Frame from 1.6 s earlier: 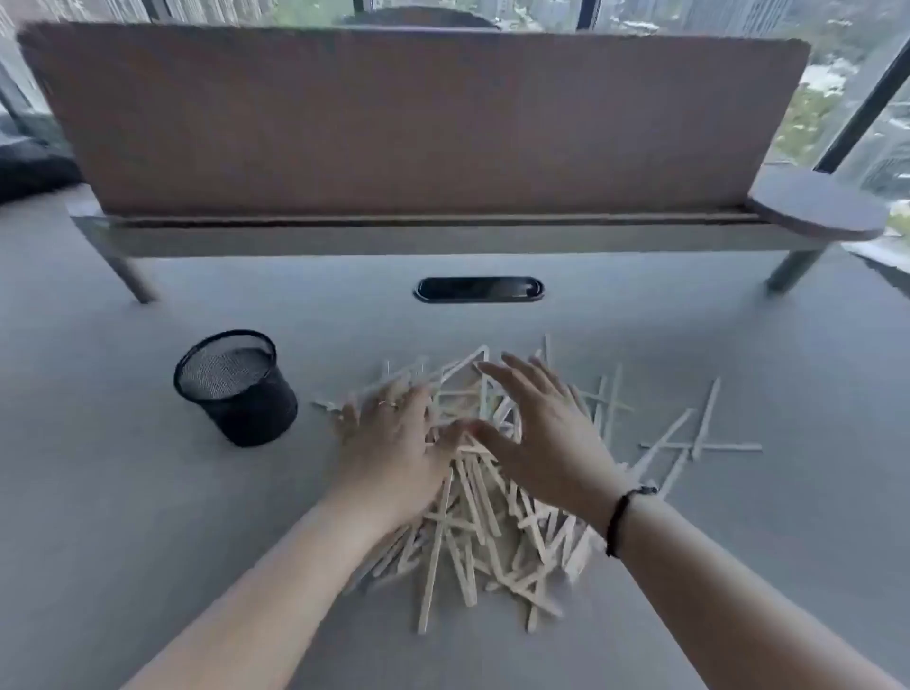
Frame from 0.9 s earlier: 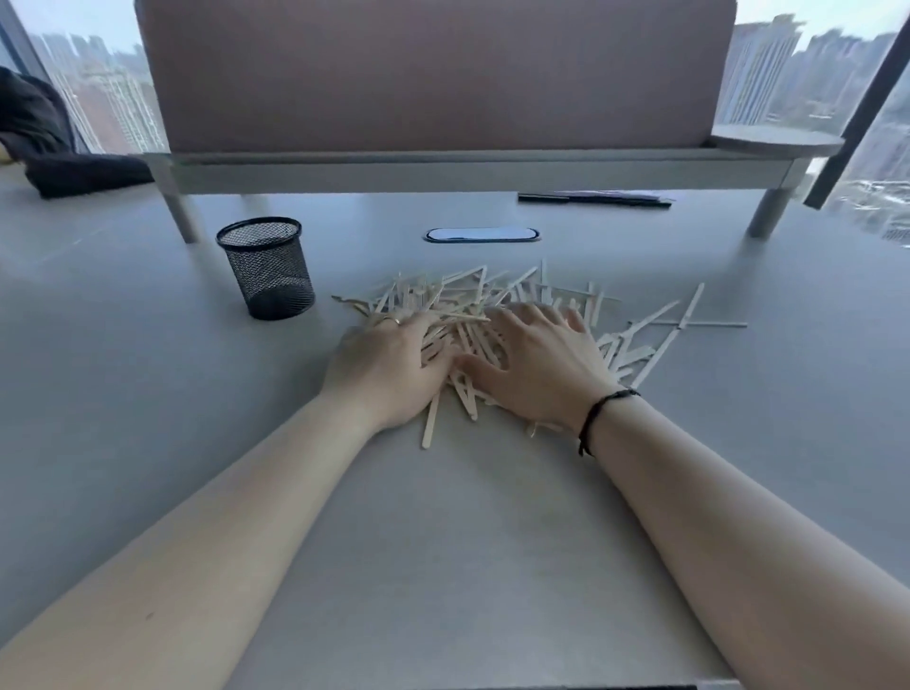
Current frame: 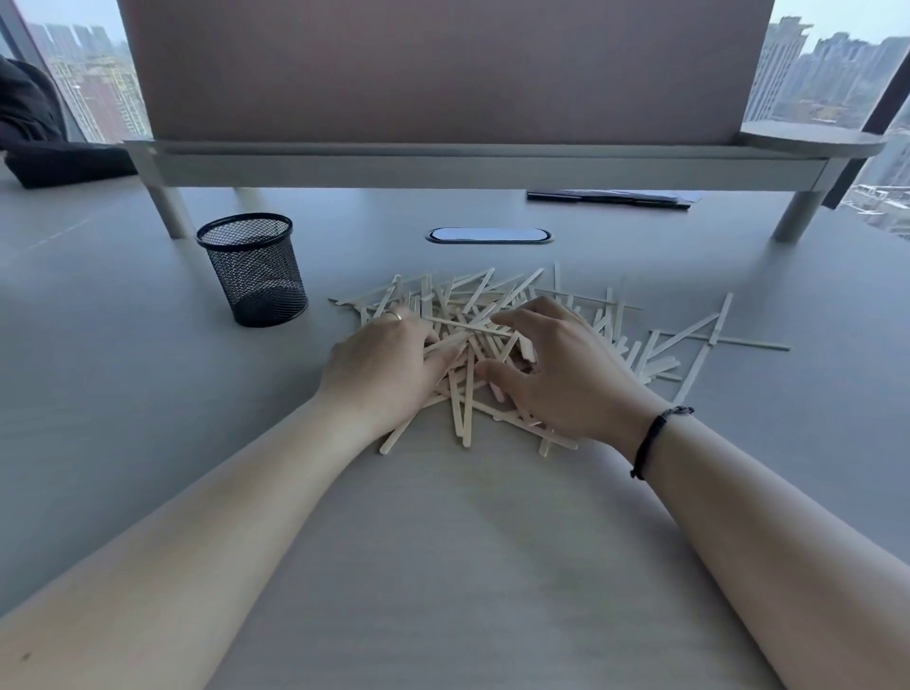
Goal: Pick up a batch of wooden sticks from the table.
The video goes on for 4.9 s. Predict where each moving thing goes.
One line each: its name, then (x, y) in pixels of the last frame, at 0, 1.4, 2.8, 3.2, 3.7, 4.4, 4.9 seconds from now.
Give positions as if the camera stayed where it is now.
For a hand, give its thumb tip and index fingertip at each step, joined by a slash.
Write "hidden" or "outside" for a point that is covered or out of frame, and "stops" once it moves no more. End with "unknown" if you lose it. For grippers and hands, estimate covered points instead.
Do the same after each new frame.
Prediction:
bunch of wooden sticks: hidden (420, 299) (385, 317) (420, 280) (426, 312) (434, 354) (382, 258)
bunch of wooden sticks: hidden hidden hidden (546, 301) (536, 320) hidden hidden
left hand: (462, 339)/(435, 354) (434, 279)/(397, 340) (412, 276)/(415, 312) (444, 281)/(422, 329) (489, 408)/(420, 374) (444, 357)/(419, 367) (389, 263)/(389, 288)
right hand: (478, 357)/(493, 308) (507, 357)/(508, 329) (538, 354)/(552, 332) (549, 308)/(539, 312) (540, 328)/(538, 307) (511, 335)/(560, 364) (492, 325)/(551, 360)

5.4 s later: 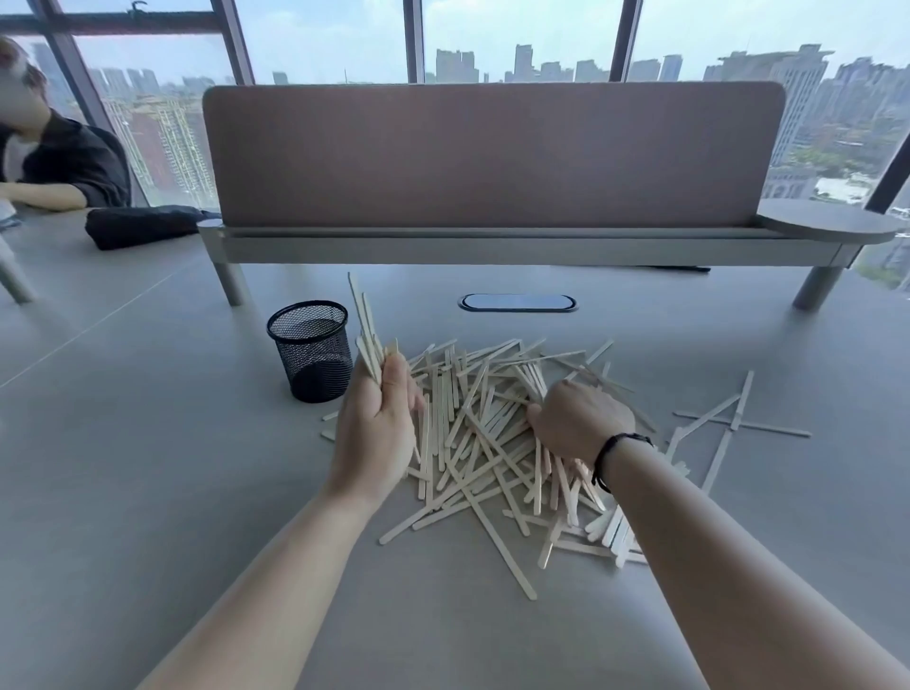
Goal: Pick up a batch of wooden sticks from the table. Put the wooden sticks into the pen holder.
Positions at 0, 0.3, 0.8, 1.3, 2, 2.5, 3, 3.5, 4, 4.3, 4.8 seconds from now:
bunch of wooden sticks: (373, 353) (378, 363) (394, 379) (404, 396) (415, 399) (388, 392) (331, 370) (246, 263) (279, 318) (283, 415) hidden
bunch of wooden sticks: (557, 444) (558, 433) (570, 354) (528, 352) (529, 411) (518, 413) (457, 386) (348, 287) (330, 287) (313, 346) hidden
left hand: (393, 350)/(402, 389) (424, 356)/(393, 399) (443, 366)/(395, 431) (446, 369)/(406, 429) (451, 369)/(415, 438) (427, 358)/(395, 430) (362, 329)/(350, 404) (238, 215)/(274, 276) (284, 281)/(294, 344) (279, 313)/(284, 343) (304, 354)/(304, 357)
right hand: (541, 401)/(557, 424) (558, 408)/(560, 429) (564, 326)/(560, 353) (502, 352)/(512, 382) (492, 360)/(521, 416) (477, 365)/(521, 435) (431, 323)/(460, 387) (350, 209)/(345, 276) (331, 210)/(328, 277) (300, 266)/(311, 334) (347, 305)/(339, 302)

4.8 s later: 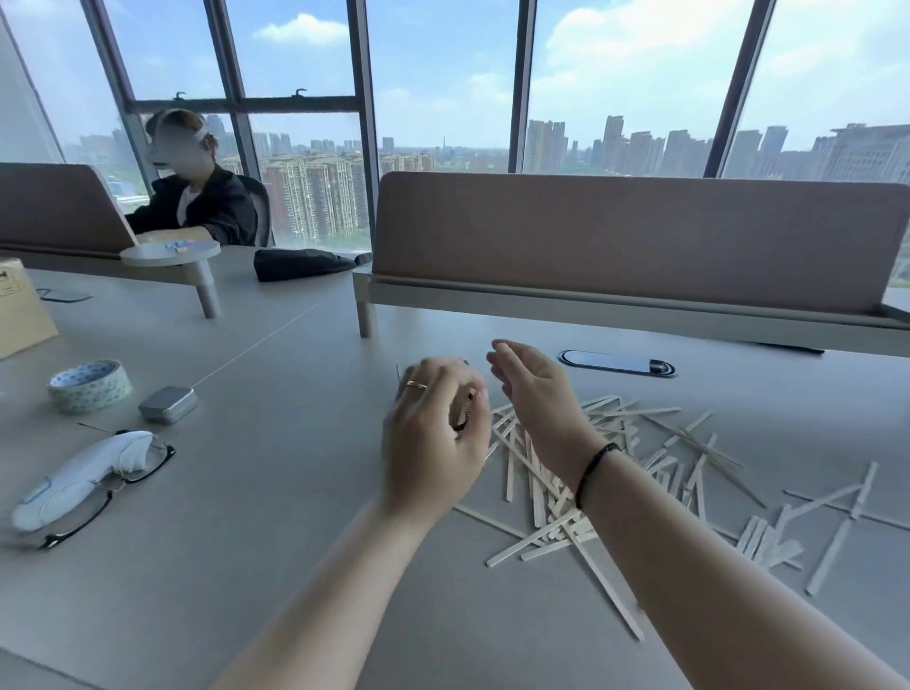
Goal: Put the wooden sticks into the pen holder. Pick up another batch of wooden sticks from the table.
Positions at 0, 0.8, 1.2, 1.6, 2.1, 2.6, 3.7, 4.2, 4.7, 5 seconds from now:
bunch of wooden sticks: hidden hidden hidden hidden hidden (582, 477) (591, 453) (596, 448) (569, 392) (538, 389)
left hand: (472, 386)/(472, 388) (638, 494)/(599, 444) (647, 522)/(577, 439) (597, 493)/(574, 452) (603, 490)/(567, 469) (597, 483)/(572, 474) (565, 471)/(576, 419) (623, 463)/(595, 413) (593, 394)/(580, 435) (565, 388)/(548, 424)
right hand: (493, 351)/(485, 347) (653, 470)/(677, 452) (675, 465)/(713, 442) (664, 482)/(710, 457) (643, 497)/(689, 461) (646, 496)/(685, 460) (646, 497)/(679, 463) (645, 498)/(676, 465) stops

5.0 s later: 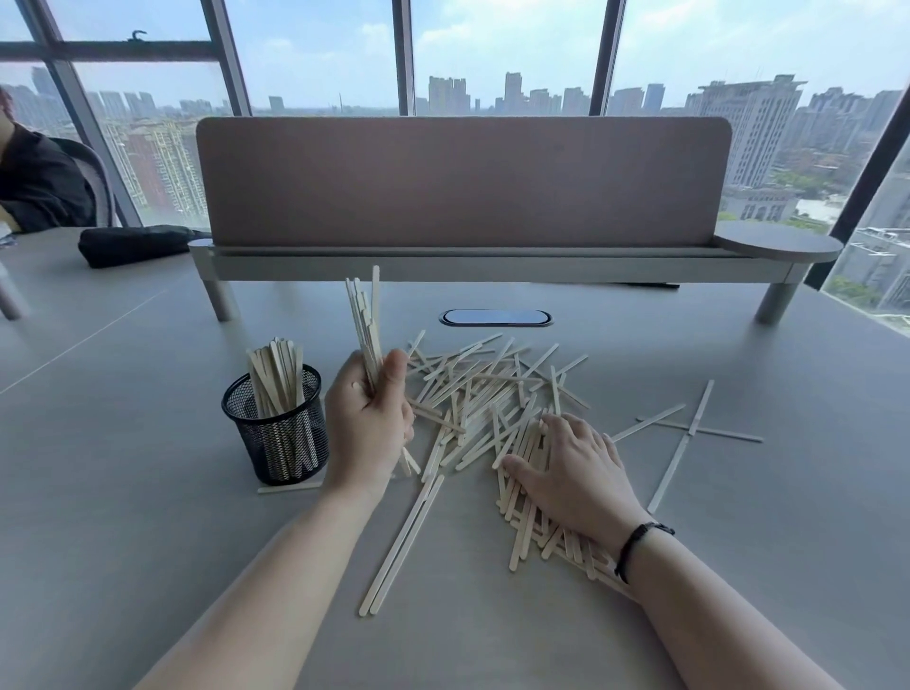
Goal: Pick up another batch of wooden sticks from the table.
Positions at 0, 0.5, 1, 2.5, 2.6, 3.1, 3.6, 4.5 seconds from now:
bunch of wooden sticks: (373, 356) (402, 399) (398, 409) (408, 412) (407, 412) (407, 412) (410, 408) (396, 409)
bunch of wooden sticks: hidden (536, 481) (525, 471) (536, 456) (538, 453) (534, 405) (499, 357) (502, 399)
left hand: (402, 351)/(388, 392) (441, 381)/(409, 424) (433, 385)/(393, 443) (438, 395)/(400, 448) (439, 395)/(401, 447) (440, 393)/(409, 454) (438, 390)/(406, 446) (429, 380)/(398, 441)
right hand: (503, 451)/(537, 417) (499, 413)/(557, 396) (517, 428)/(517, 427) (532, 425)/(523, 429) (531, 414)/(524, 421) (520, 334)/(520, 366) (444, 312)/(497, 362) (458, 365)/(500, 426)

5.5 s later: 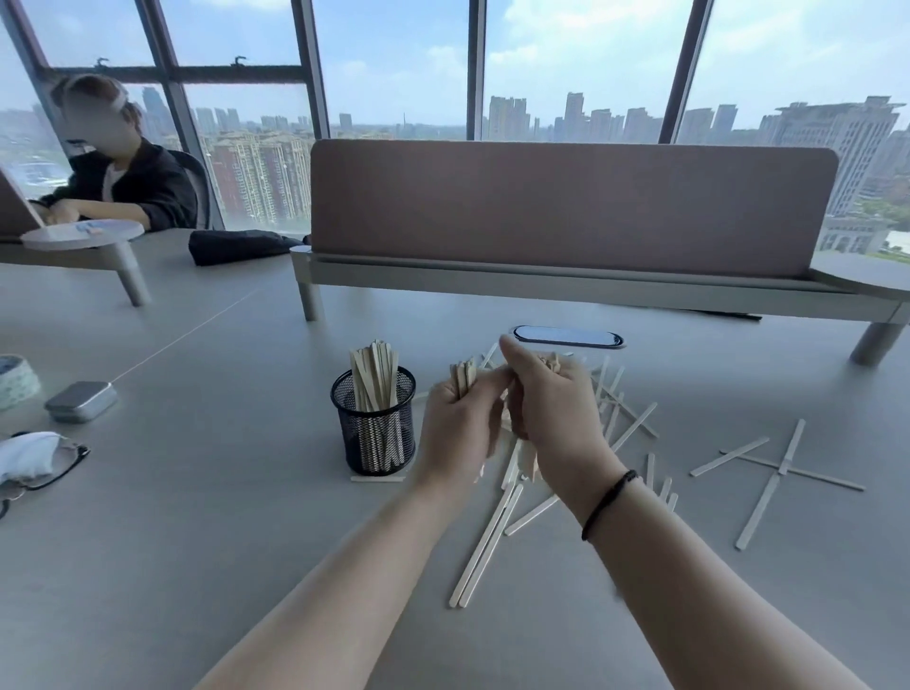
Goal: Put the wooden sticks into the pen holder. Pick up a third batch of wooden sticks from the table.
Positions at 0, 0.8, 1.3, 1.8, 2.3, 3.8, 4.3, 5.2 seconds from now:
bunch of wooden sticks: (466, 394) (361, 393) hidden hidden hidden hidden hidden hidden
bunch of wooden sticks: (537, 413) (382, 369) (392, 394) hidden hidden hidden hidden hidden
left hand: (510, 368)/(490, 419) (348, 307)/(341, 305) (544, 483)/(522, 443) (548, 447)/(521, 403) (566, 464)/(539, 415) (545, 497)/(549, 451) (516, 463)/(543, 442) (503, 458)/(524, 449)
right hand: (501, 340)/(527, 400) (364, 264)/(379, 308) (475, 316)/(477, 340) (462, 368)/(472, 356) (519, 394)/(530, 401) (634, 448)/(653, 428) (629, 431)/(639, 429) (635, 437)/(634, 425)

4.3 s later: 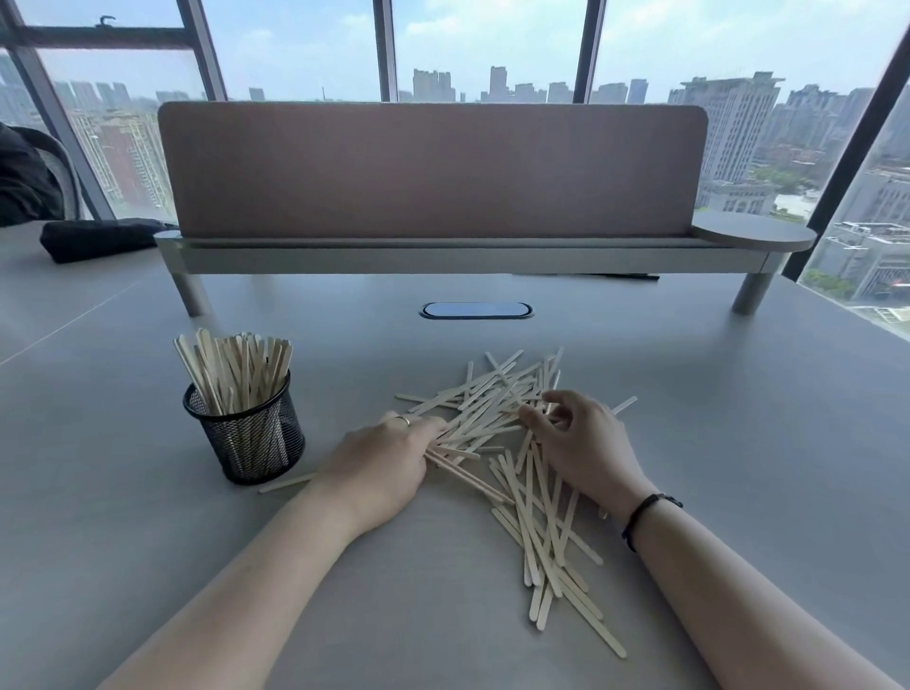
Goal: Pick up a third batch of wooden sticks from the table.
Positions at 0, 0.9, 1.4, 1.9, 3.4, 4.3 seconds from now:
bunch of wooden sticks: (434, 455) (421, 449) (421, 421) (382, 377) (338, 394) (331, 393)
bunch of wooden sticks: hidden hidden hidden (501, 414) (480, 421) (472, 405)
left hand: (412, 448)/(442, 423) (398, 445)/(424, 432) (405, 424)/(419, 406) (415, 380)/(388, 412) (366, 369)/(340, 428) (365, 366)/(337, 424)
right hand: (522, 402)/(538, 397) (531, 406)/(532, 394) (539, 401)/(543, 389) (536, 402)/(543, 387) (427, 414)/(470, 408) (441, 365)/(495, 400)

